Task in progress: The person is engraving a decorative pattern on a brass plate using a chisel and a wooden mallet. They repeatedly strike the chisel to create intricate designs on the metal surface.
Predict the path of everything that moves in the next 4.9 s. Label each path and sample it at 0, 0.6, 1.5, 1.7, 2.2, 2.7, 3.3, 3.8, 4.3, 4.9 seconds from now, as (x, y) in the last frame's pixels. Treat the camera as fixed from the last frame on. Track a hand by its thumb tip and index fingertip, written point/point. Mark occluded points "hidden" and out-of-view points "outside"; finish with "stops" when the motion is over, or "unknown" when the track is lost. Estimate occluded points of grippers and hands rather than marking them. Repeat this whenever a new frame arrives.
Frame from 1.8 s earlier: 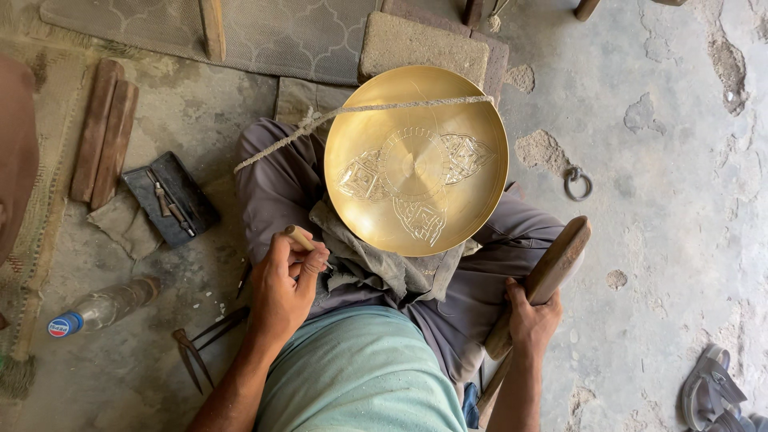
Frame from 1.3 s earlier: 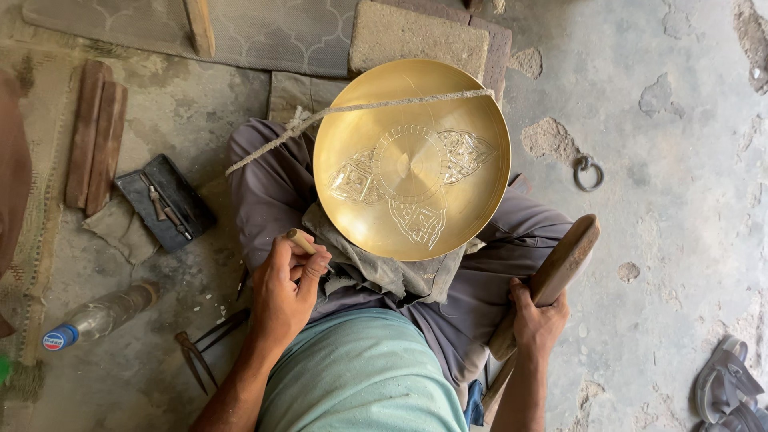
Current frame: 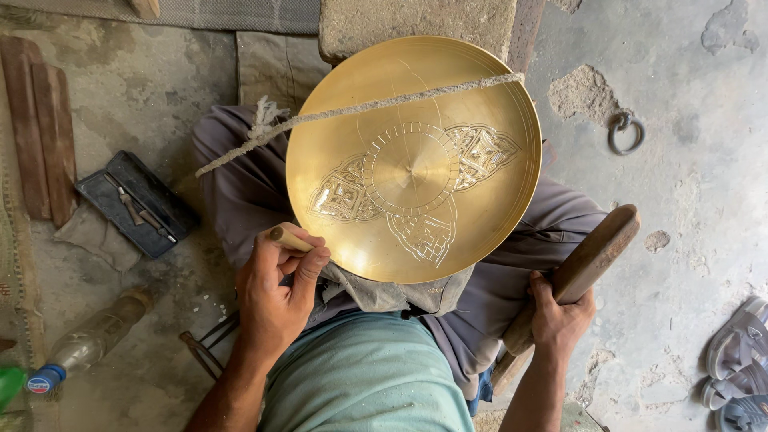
small engraving chisel: (294, 241) (279, 238) (254, 148) (293, 182) (349, 189) (364, 195) (376, 186) (384, 190) (413, 193) (448, 190)
wooden stick mallet: (574, 276) (572, 275) (589, 289) (599, 274) (609, 122) (472, 134) (494, 128) (509, 162) (531, 196) (585, 231)
left hand: (324, 250)/(308, 238) (312, 247)/(293, 238) (276, 162)/(249, 144) (320, 200)/(299, 181) (378, 195)/(359, 193) (386, 195)/(367, 195) (398, 198)/(379, 186) (406, 202)/(385, 188) (412, 215)/(404, 193) (442, 213)/(454, 177)
right hand: (538, 274)/(551, 277) (536, 273)/(549, 276) (549, 288)/(568, 287) (554, 280)/(578, 269) (585, 189)/(629, 133) (516, 115)/(485, 91) (556, 164)/(520, 120) (564, 178)/(548, 134) (566, 212)/(567, 180) (554, 259)/(590, 243)

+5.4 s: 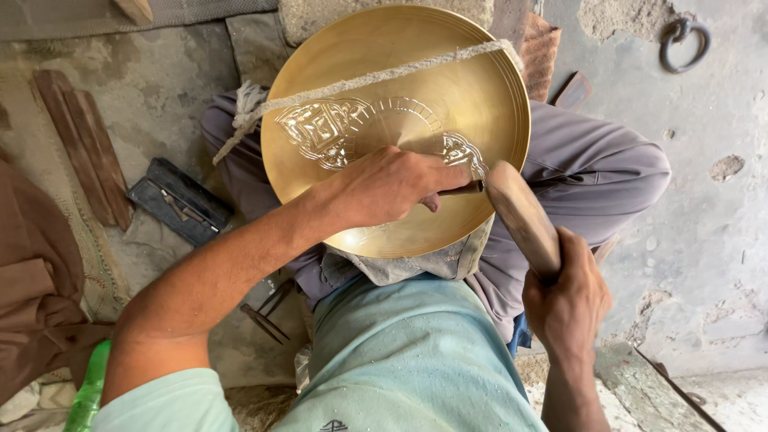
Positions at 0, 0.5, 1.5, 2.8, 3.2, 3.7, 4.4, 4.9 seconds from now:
small engraving chisel: (463, 187) (460, 226) (301, 212) (324, 188) (464, 195) (436, 209) (326, 212) (335, 182)
wooden stick mallet: (532, 230) (551, 280) (594, 221) (598, 216) (602, 212) (601, 208) (598, 218) (592, 220)
left hand: (430, 189)/(472, 174) (433, 210)/(460, 215) (327, 218)/(312, 205) (351, 200)/(340, 178) (428, 208)/(444, 184) (414, 225)/(417, 198) (347, 220)/(329, 195) (360, 193)/(342, 169)
right hand: (534, 261)/(553, 236) (506, 283)/(530, 274) (558, 215)/(578, 214) (560, 213)/(580, 213) (564, 208)/(584, 207) (563, 206)/(585, 205) (559, 214)/(581, 214) (553, 220)/(578, 216)

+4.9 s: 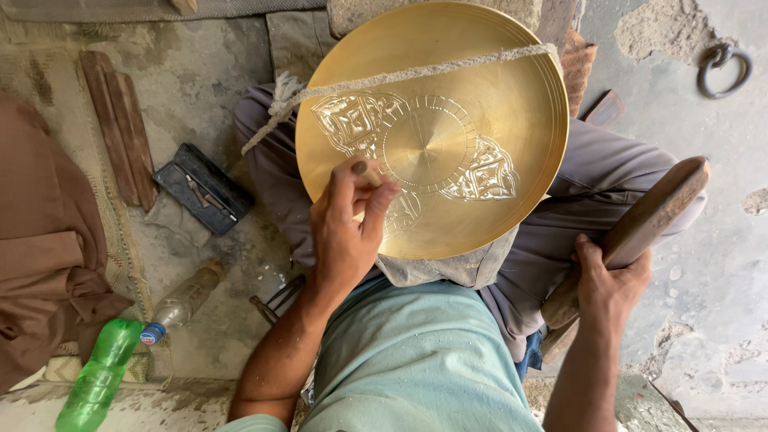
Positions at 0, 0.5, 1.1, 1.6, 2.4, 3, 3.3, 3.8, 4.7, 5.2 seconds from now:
small engraving chisel: (367, 174) (374, 167) (387, 169) (445, 173) (454, 173) (446, 170) (398, 173) (395, 165) (447, 172) (394, 169)
wooden stick mallet: (626, 240) (595, 160) (509, 132) (560, 207) (565, 252) (563, 192) (509, 163) (515, 152) (564, 186) (509, 136)
left hand: (392, 187)/(375, 162) (404, 177)/(382, 160) (413, 179)/(392, 166) (443, 191)/(457, 166) (446, 191)/(456, 162) (436, 188)/(444, 162) (414, 181)/(398, 163) (410, 174)/(394, 164) (436, 189)/(441, 169) (414, 184)/(396, 175)
right hand: (584, 237)/(611, 236) (621, 187)/(632, 134) (566, 155)/(526, 71) (586, 224)/(602, 170) (555, 280)/(595, 250) (579, 213)/(583, 167) (559, 181)/(517, 120) (575, 166)/(546, 104) (580, 202)/(589, 151) (559, 183)/(519, 117)

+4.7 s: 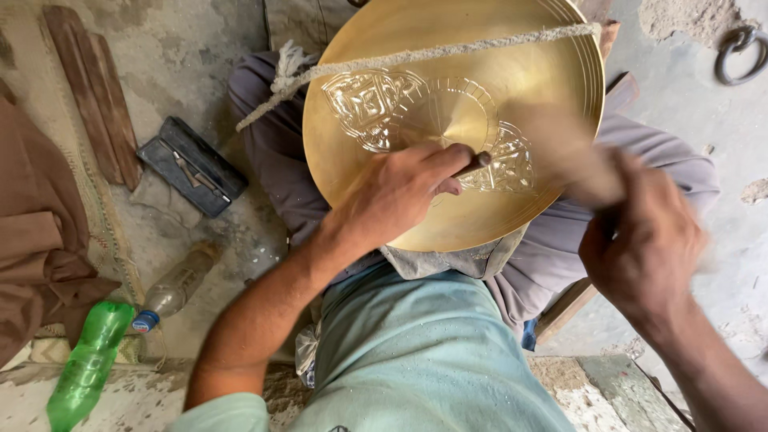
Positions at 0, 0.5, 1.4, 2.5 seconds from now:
small engraving chisel: (473, 163) (416, 159) (442, 160) (445, 163)
wooden stick mallet: (600, 182) (556, 130) (601, 132) (601, 166)
left hand: (460, 181)/(467, 159) (438, 176)/(419, 164) (452, 181)/(439, 157) (457, 190)/(440, 160)
right hand: (615, 201)/(633, 146) (608, 185)/(572, 110) (637, 166)/(625, 117) (615, 177)/(629, 156)

